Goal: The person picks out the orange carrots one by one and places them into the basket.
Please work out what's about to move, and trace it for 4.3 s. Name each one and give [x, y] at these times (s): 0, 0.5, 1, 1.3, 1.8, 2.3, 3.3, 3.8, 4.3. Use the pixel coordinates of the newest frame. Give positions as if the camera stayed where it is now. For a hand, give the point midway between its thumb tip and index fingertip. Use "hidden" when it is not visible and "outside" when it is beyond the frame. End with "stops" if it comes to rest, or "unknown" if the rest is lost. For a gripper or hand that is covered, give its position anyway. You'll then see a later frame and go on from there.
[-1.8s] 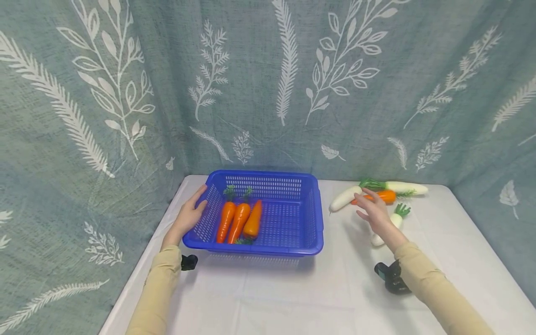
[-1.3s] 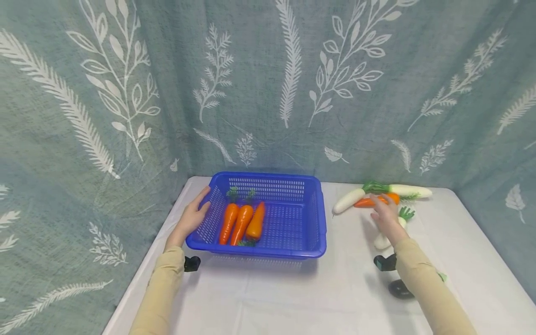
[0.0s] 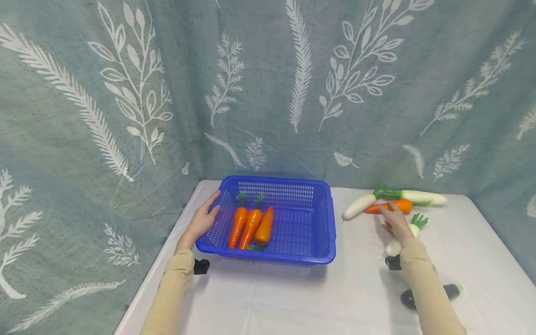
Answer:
orange carrot: [392, 207] [392, 210] [392, 219] [391, 215] [392, 214] [390, 214] [393, 209] stops
right hand: [370, 202] [371, 207] [366, 213] [367, 210] [368, 208] [368, 209] [372, 204] [370, 202] [367, 202]

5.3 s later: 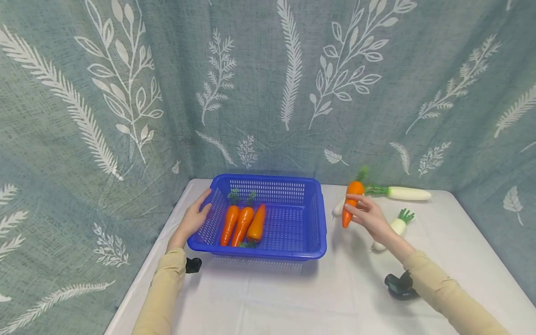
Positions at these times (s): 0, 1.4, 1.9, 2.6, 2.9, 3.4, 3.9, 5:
orange carrot: [352, 202] [331, 203] [321, 204] [304, 207] [298, 208] [289, 210] [281, 213] [273, 224]
right hand: [332, 200] [314, 201] [304, 203] [288, 205] [282, 206] [273, 208] [265, 210] [256, 225]

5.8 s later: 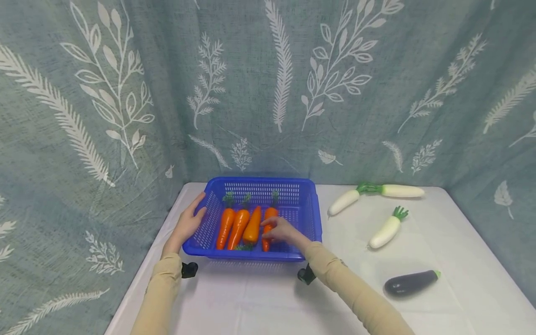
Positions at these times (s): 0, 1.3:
right hand: [252, 230] [269, 209]

